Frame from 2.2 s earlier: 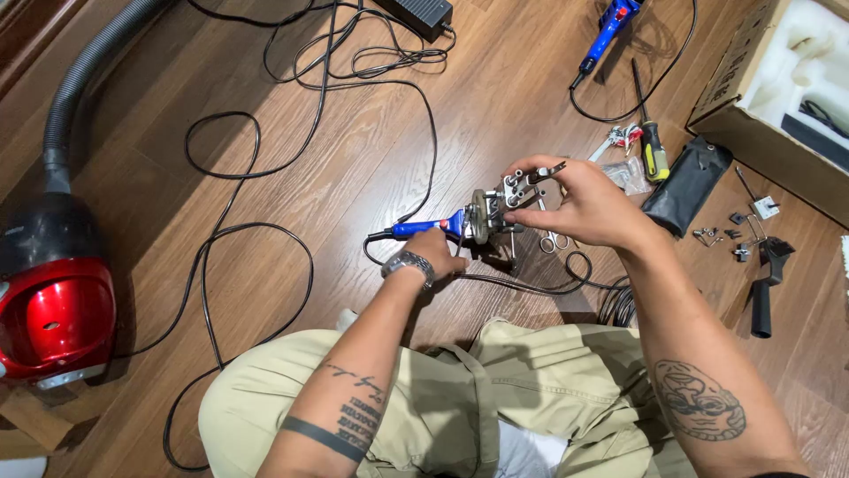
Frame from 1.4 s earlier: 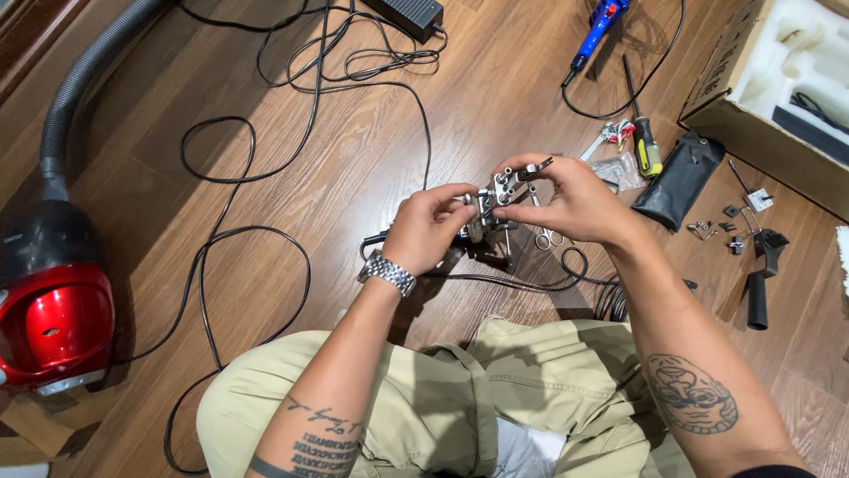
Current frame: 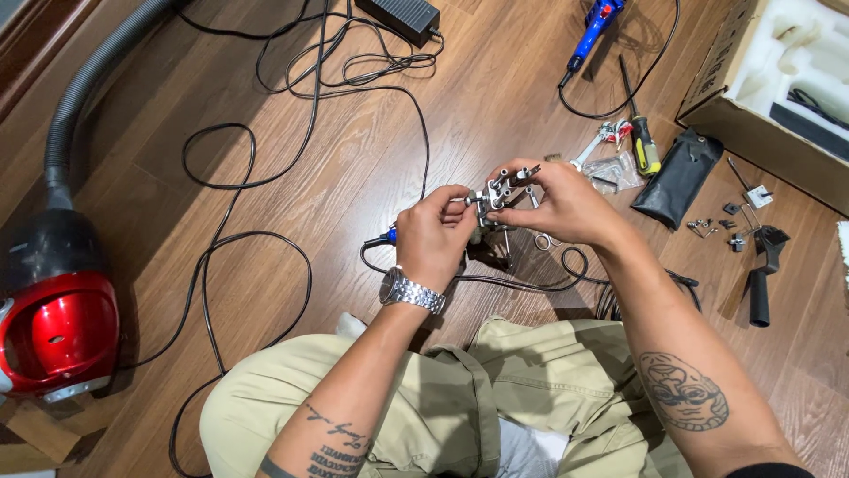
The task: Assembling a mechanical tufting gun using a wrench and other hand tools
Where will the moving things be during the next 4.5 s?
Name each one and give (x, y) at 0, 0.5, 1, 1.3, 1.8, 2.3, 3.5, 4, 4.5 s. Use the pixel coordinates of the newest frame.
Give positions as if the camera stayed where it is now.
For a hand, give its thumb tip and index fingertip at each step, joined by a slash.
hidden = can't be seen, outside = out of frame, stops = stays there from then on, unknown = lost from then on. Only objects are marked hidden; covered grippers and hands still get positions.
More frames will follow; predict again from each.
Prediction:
left hand: (471, 212)/(466, 194) (470, 212)/(467, 199) (470, 211)/(462, 192) (471, 212)/(463, 195) (470, 211)/(466, 194) (474, 212)/(469, 193) (488, 224)/(485, 189) (460, 231)/(477, 188) (452, 223)/(479, 188)
right hand: (500, 219)/(490, 184) (499, 218)/(492, 190) (499, 221)/(497, 189) (497, 220)/(499, 189) (499, 218)/(498, 189) (496, 220)/(497, 189) (572, 222)/(562, 187) (716, 224)/(716, 216) (708, 232)/(704, 225)

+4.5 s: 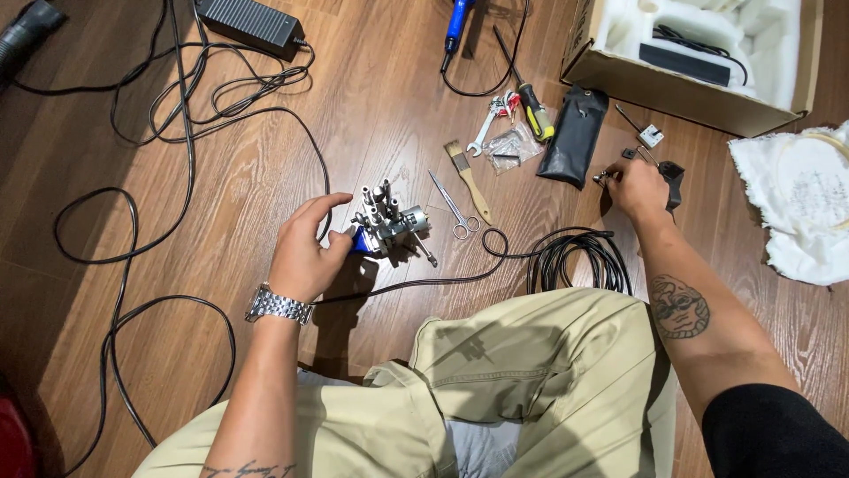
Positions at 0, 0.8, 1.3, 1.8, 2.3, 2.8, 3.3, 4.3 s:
small silver nut: hidden (554, 172) (512, 181) (462, 193) (402, 207) (340, 211) stops
left hand: (332, 239)/(352, 197) (304, 230)/(329, 188) (312, 223)/(331, 187) (321, 210)/(332, 187) (358, 226)/(358, 204) (337, 221)/(335, 201) stops
right hand: (613, 182)/(609, 177) (557, 178)/(554, 161) (584, 195)/(587, 192) (602, 169)/(602, 165) (405, 218)/(408, 191) (372, 221)/(373, 188) (405, 203)/(392, 177) (377, 231)/(359, 185)

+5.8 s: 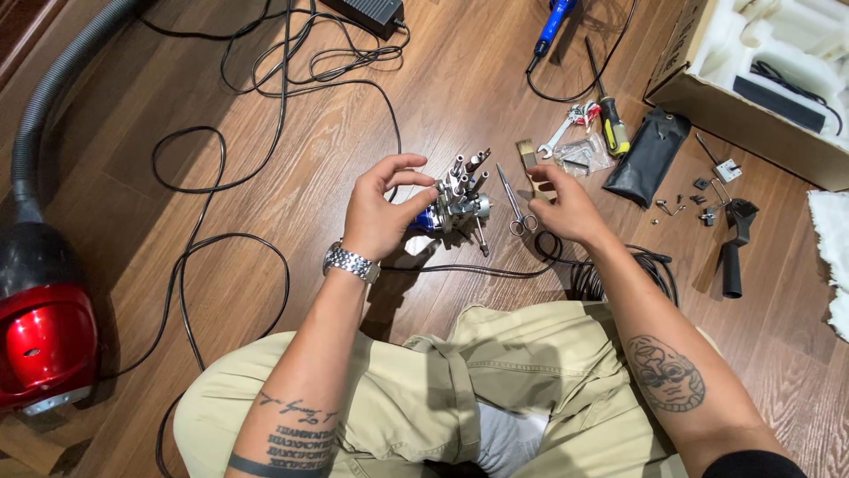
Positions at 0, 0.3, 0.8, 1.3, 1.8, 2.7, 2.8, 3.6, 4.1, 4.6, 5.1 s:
blue-handled metal tufting gun: (452, 206) (453, 206) (453, 203) (451, 201) (452, 197) (457, 198) (456, 200) (457, 208) (459, 205) (465, 200) (469, 197)
silver open-ended wrench: (558, 131) (558, 131) (558, 131) (562, 121) (559, 134) (538, 195) (520, 221) (470, 231) (458, 218) stops
left hand: (437, 197)/(425, 163) (434, 197)/(425, 161) (430, 187)/(423, 162) (437, 194)/(426, 150) (430, 184)/(428, 155) (432, 191)/(429, 153) (435, 189)/(430, 156) (437, 200)/(437, 158) (429, 221)/(428, 180) (421, 233)/(420, 210) (425, 228)/(424, 215)
right hand: (534, 205)/(528, 171) (542, 200)/(546, 182) (548, 170)/(553, 161) (548, 135)/(555, 134) (553, 145)/(559, 146) (542, 207)/(535, 197) (527, 230)/(520, 220) (481, 251)/(487, 237) (469, 231)/(471, 213) (456, 194)/(469, 199) (463, 223)/(476, 220)

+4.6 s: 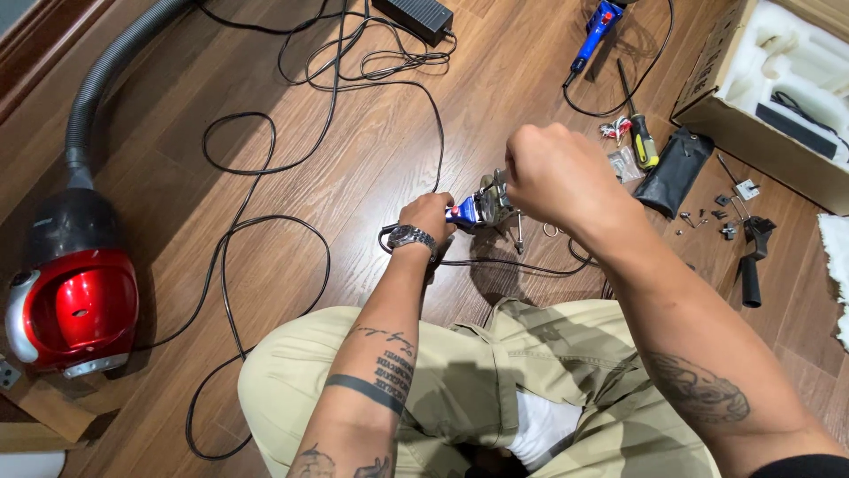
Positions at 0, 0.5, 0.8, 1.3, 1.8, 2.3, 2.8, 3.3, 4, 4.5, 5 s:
silver open-ended wrench: (520, 196) (514, 198) (511, 198) (510, 204) (513, 206) (510, 209) (512, 209) (516, 209) (546, 216) (547, 215) (588, 226)
left hand: (452, 229)/(451, 208) (455, 224)/(455, 213) (456, 225)/(453, 215) (455, 228)/(451, 215) (457, 227)/(453, 216) (456, 228)/(452, 216) (455, 227)/(451, 216) (457, 228)/(452, 215) (476, 200)/(473, 180) (488, 190)/(490, 185) (487, 186)/(486, 184)
right hand: (519, 175)/(529, 182) (524, 202)/(533, 203) (522, 214)/(534, 219) (522, 223)/(523, 218) (525, 225)/(526, 224) (516, 228)/(517, 223) (515, 231)/(517, 219) (522, 227)/(521, 217) (556, 236)/(559, 245) (559, 233)/(553, 234) (597, 231)/(589, 239)

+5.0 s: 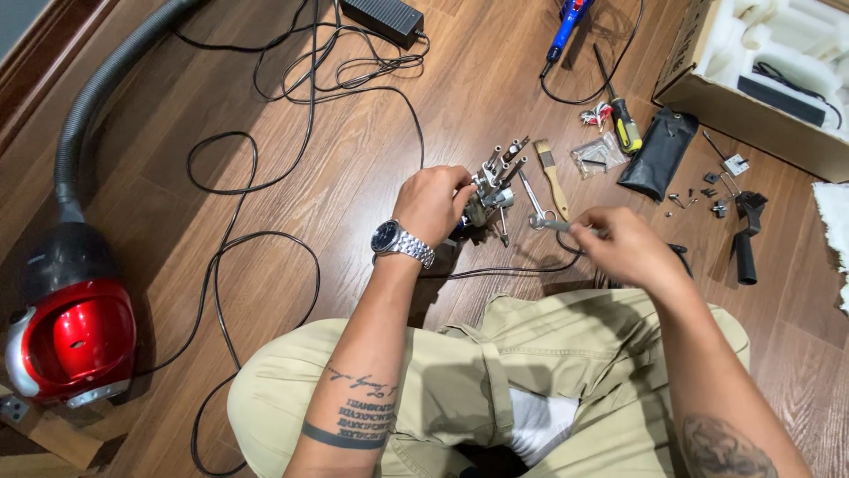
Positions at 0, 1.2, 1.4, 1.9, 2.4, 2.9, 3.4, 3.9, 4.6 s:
blue-handled metal tufting gun: (482, 202) (488, 187) (490, 185) (490, 180) (494, 178) (484, 170) (464, 174) stops
silver open-ended wrench: (566, 227) (574, 202) stops
metal block with long dark blade: (732, 163) (732, 163) (732, 163) (719, 166) (728, 125) (547, 119) (507, 133) (502, 137) (500, 136)
left hand: (467, 191)/(466, 188) (484, 180)/(482, 154) (483, 183)/(485, 153) (483, 193)/(479, 152) (495, 185)/(484, 149) (492, 180)/(494, 130) (489, 170)/(493, 131) (489, 166)/(495, 132) (486, 157)/(495, 138)
right hand: (579, 231)/(573, 238) (577, 210)/(581, 210) (629, 173)/(631, 180) (719, 180)/(726, 174) (721, 144)/(738, 130) (528, 168)/(535, 121) (513, 172)/(519, 122) stops

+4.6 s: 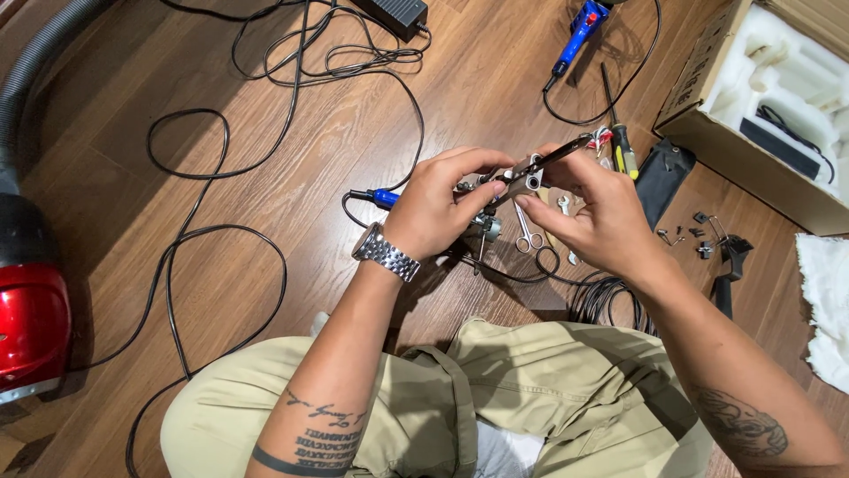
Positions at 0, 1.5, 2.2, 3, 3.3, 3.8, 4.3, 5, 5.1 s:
left hand: (497, 184)/(510, 164) (506, 180)/(514, 167) (507, 180)/(515, 165) (507, 180)/(519, 160) (535, 196)/(537, 144) (534, 195)/(548, 148) (533, 202)/(543, 141) (532, 198)/(546, 148) (533, 197)/(547, 147)

